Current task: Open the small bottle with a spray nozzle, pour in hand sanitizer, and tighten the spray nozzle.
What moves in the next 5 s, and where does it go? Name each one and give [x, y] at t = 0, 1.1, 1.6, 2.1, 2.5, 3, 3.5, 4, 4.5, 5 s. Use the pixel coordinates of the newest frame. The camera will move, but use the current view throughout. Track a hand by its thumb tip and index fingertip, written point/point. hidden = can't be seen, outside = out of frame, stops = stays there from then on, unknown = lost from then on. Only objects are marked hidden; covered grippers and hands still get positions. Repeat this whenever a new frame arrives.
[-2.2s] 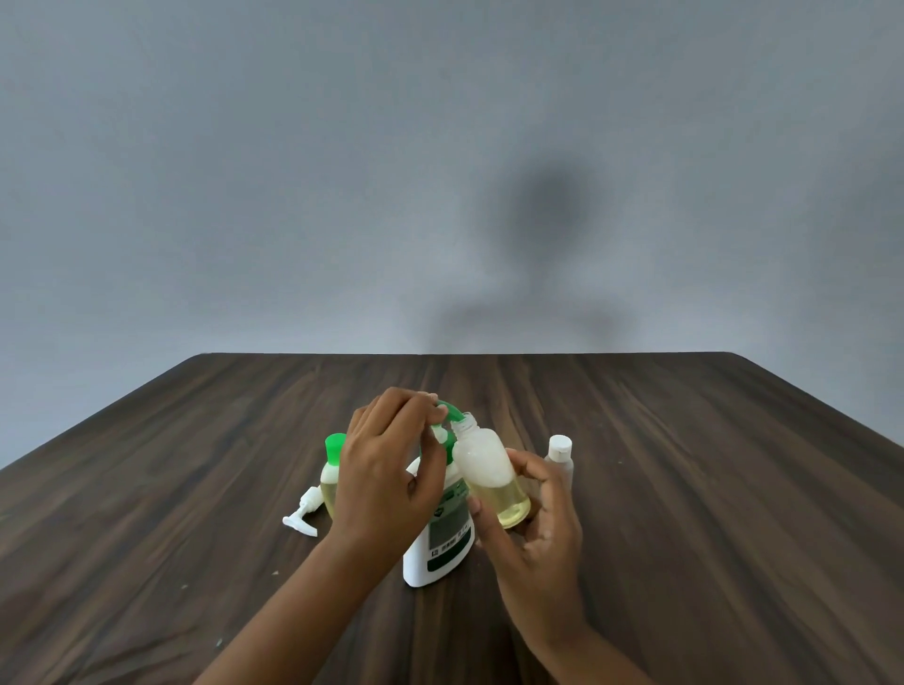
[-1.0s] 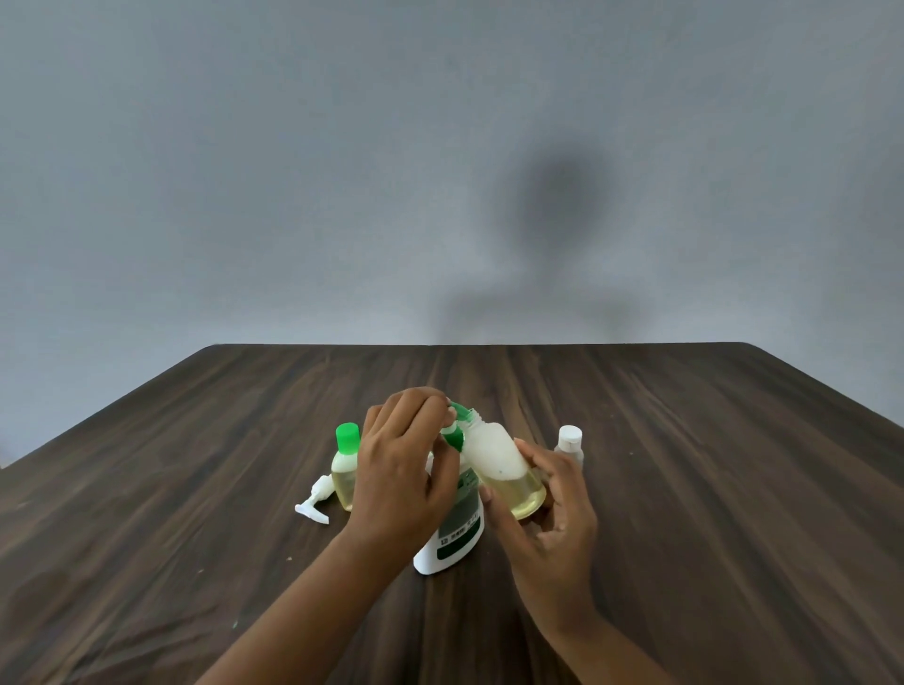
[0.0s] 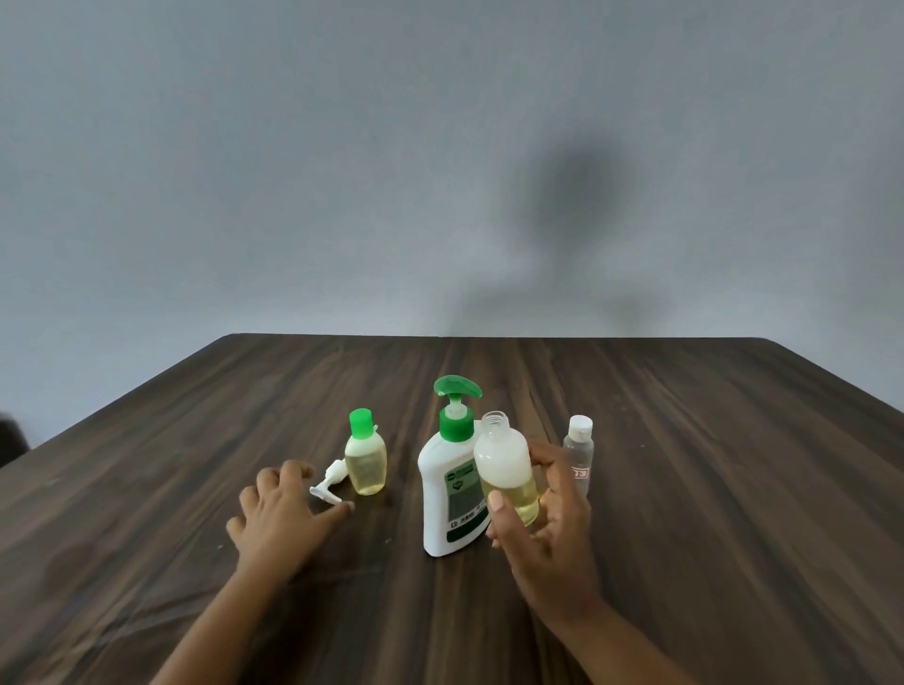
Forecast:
small round clear pump bottle: [506, 472] [502, 475] [503, 473] [507, 470] [507, 469] [525, 467] [524, 470] [501, 476] [502, 482] [511, 476]
white pump spray nozzle: [333, 476] [247, 427] [338, 372] [386, 354] [416, 371] [506, 392] [500, 394] [466, 404] [457, 409] [465, 407]
left hand: [347, 494]/[311, 467] [235, 435]/[241, 432] [280, 319]/[295, 361] [342, 304]/[352, 339] [396, 319]/[393, 352] [498, 334]/[497, 398] [533, 420]/[488, 394] [461, 412]/[467, 411] [477, 420]/[461, 410] [480, 417]/[476, 392]
right hand: [487, 492]/[508, 448] [491, 488]/[508, 440] [486, 491]/[502, 446] [493, 484]/[507, 441] [491, 482]/[508, 442] [508, 471]/[528, 432] [499, 477]/[523, 430] [477, 489]/[513, 443] [482, 486]/[498, 439] [519, 485]/[527, 426]

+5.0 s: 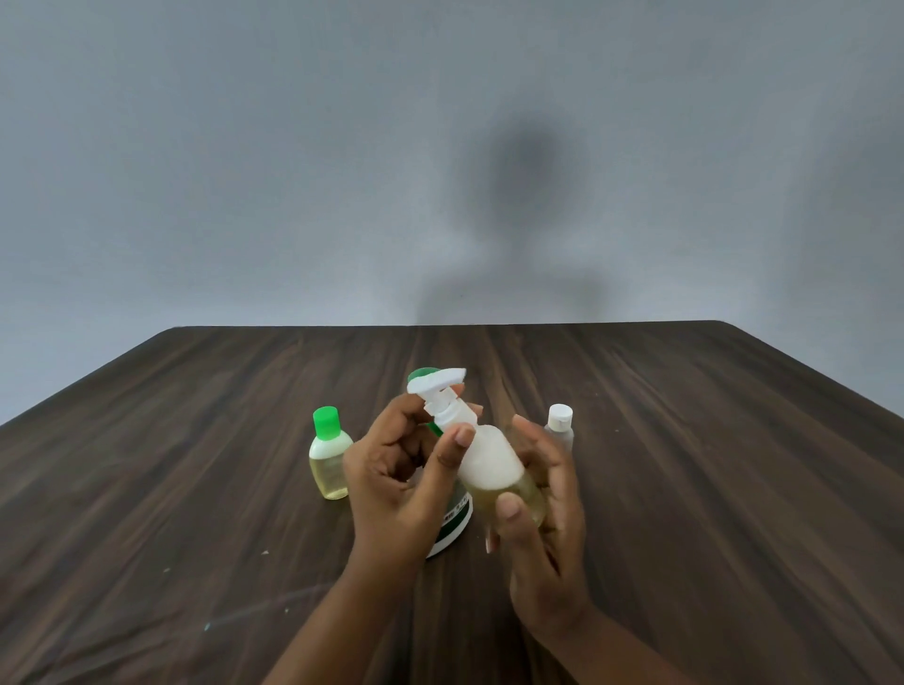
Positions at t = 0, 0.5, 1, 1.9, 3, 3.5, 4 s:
small round clear pump bottle: [499, 476] [493, 477] [492, 476] [474, 496] [502, 505] [494, 525] [496, 527]
white pump spray nozzle: [446, 403] [449, 400] [440, 396] [442, 411] [474, 409] [460, 421] [474, 429]
left hand: [466, 415]/[458, 386] [460, 415]/[410, 356] [476, 410]/[411, 342] [486, 434]/[405, 362] [489, 450]/[449, 377] [490, 459]/[439, 372] [533, 461]/[446, 368]
right hand: [509, 487]/[512, 420] [522, 482]/[509, 441] [519, 481]/[508, 442] [439, 512]/[488, 448] [495, 508]/[501, 463] [496, 522]/[496, 467] [495, 509]/[494, 459]

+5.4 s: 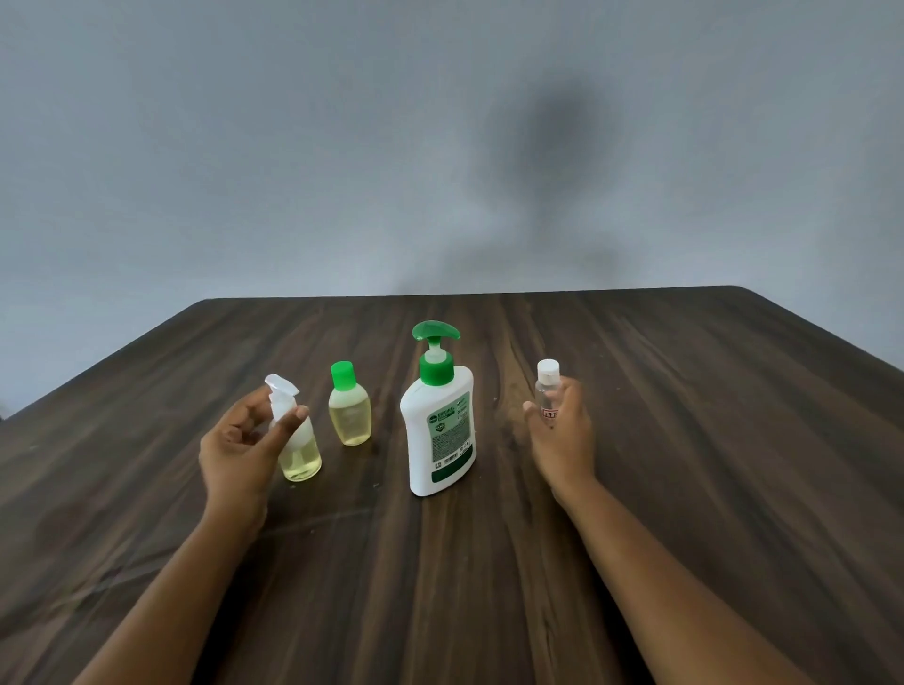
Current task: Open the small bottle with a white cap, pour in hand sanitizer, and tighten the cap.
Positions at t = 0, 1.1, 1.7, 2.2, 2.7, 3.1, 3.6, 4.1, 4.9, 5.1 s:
small clear bottle with red label: [548, 401] [481, 464] [489, 446] [454, 449] [502, 395] [500, 388] [494, 374] [496, 384] [491, 382] [491, 389]
small white cap: [548, 370] [447, 422] [463, 404] [392, 433] [342, 490] [341, 480] stops
white sanitizer bottle with green pump: [439, 427] [439, 427] [439, 427] [439, 427] [439, 427] [439, 427] [449, 419] [435, 409] stops
left hand: [299, 408]/[279, 387] [495, 425]/[438, 413] [466, 430]/[437, 361] [439, 396]/[391, 445] [352, 483]/[340, 478] [373, 449]/[358, 432] [430, 349]/[435, 318] [440, 370]/[442, 330] [442, 369]/[438, 324] [438, 372]/[442, 335]
right hand: [530, 401]/[548, 383] [453, 451]/[461, 408] [458, 434]/[470, 392] [441, 445]/[453, 401] [500, 415]/[524, 386] [492, 404]/[519, 382] [490, 400]/[512, 363] [502, 411]/[531, 373] [494, 412]/[522, 377] [494, 411]/[525, 384]

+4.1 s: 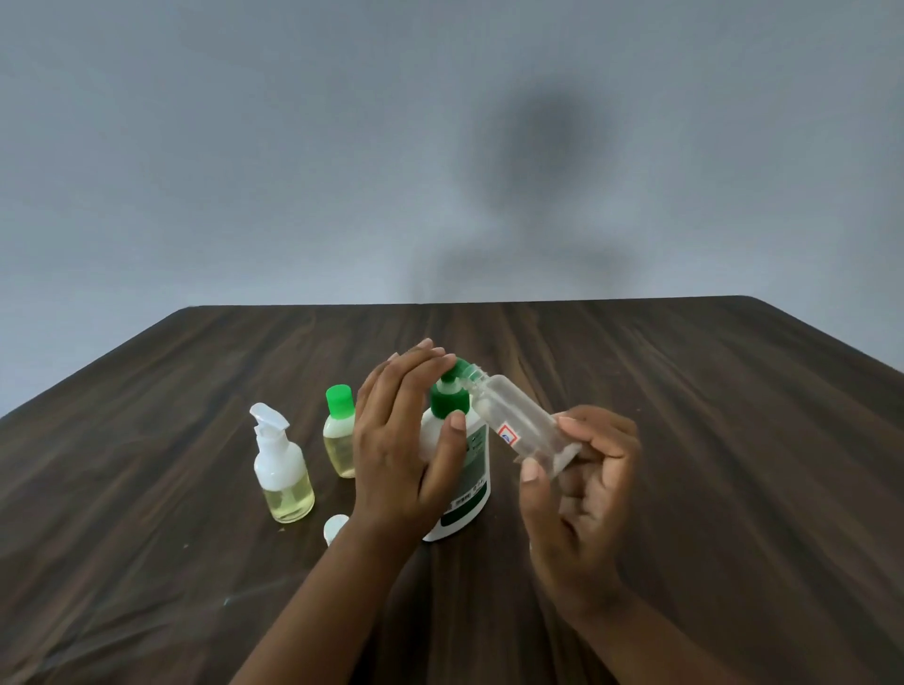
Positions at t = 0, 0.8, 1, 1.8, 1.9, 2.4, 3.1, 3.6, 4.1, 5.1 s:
left hand: [452, 403]/[455, 355] [455, 401]/[450, 348] [450, 404]/[453, 359] [447, 400]/[449, 346] [443, 391]/[446, 341] [462, 404]/[449, 347] [459, 398]/[450, 343] [457, 395]/[458, 354] [453, 407]/[461, 366] [466, 407]/[446, 330]
right hand: [527, 453]/[565, 411] [518, 454]/[551, 414] [519, 455]/[555, 423] [507, 459]/[542, 427] [503, 458]/[538, 426] [510, 459]/[545, 424] [506, 456]/[540, 422] [503, 463]/[540, 433] [505, 469]/[542, 439] [498, 465]/[538, 440]

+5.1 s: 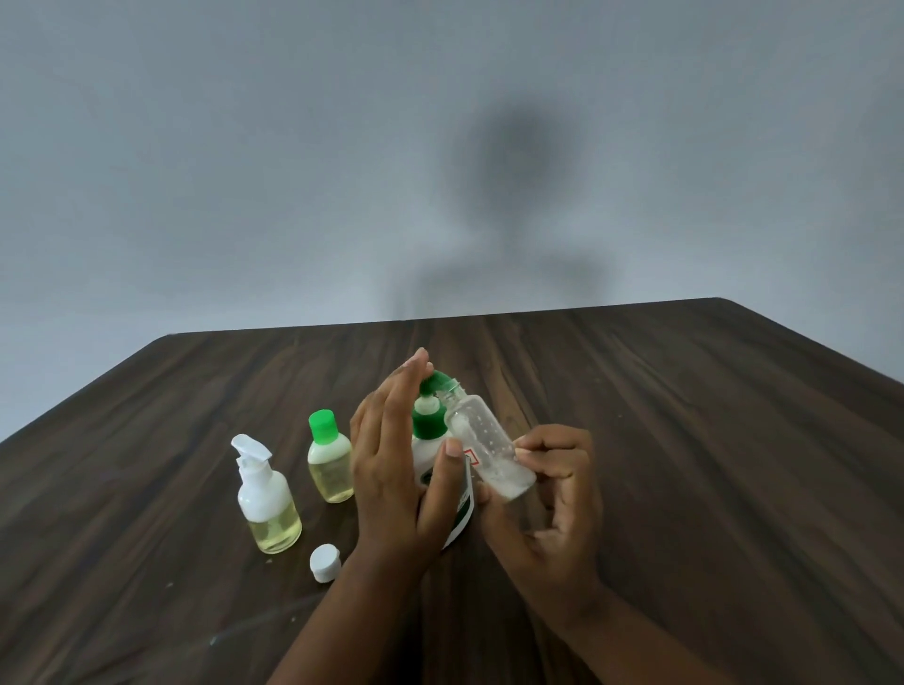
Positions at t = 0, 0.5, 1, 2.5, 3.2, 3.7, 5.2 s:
left hand: [447, 428]/[423, 353] [437, 418]/[393, 347] [424, 414]/[432, 373] [444, 431]/[443, 392] [451, 435]/[442, 383] [438, 434]/[444, 391] [447, 425]/[448, 384]

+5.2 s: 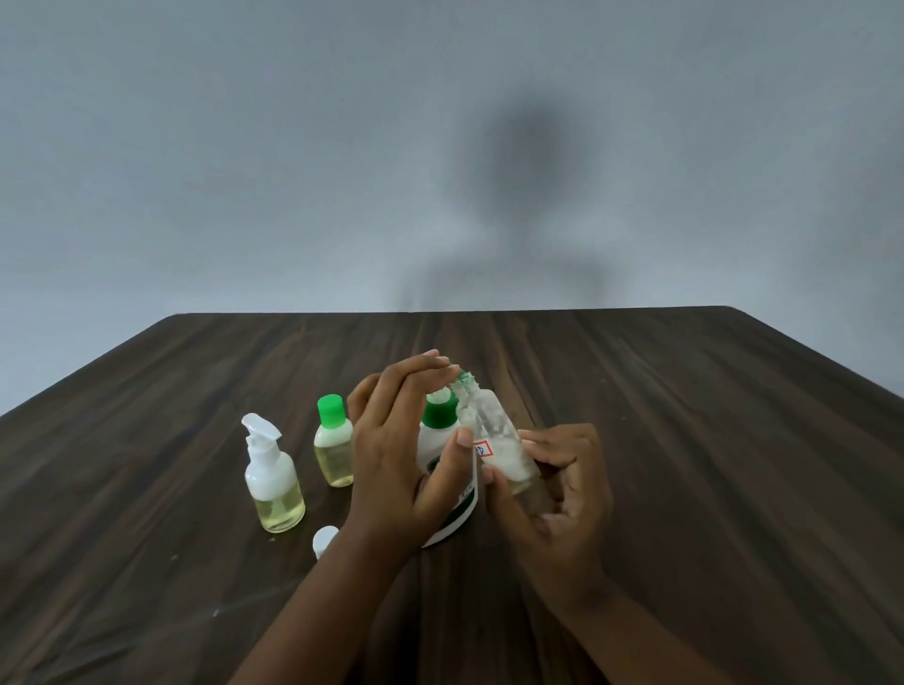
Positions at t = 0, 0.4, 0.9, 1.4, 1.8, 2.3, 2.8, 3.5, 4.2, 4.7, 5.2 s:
left hand: [459, 415]/[460, 375] [461, 413]/[460, 368] [460, 413]/[462, 375] [460, 409]/[462, 386] [449, 397]/[456, 378] [445, 394]/[455, 373] [449, 400]/[456, 379] [440, 392]/[458, 370] [442, 399]/[459, 382] stops

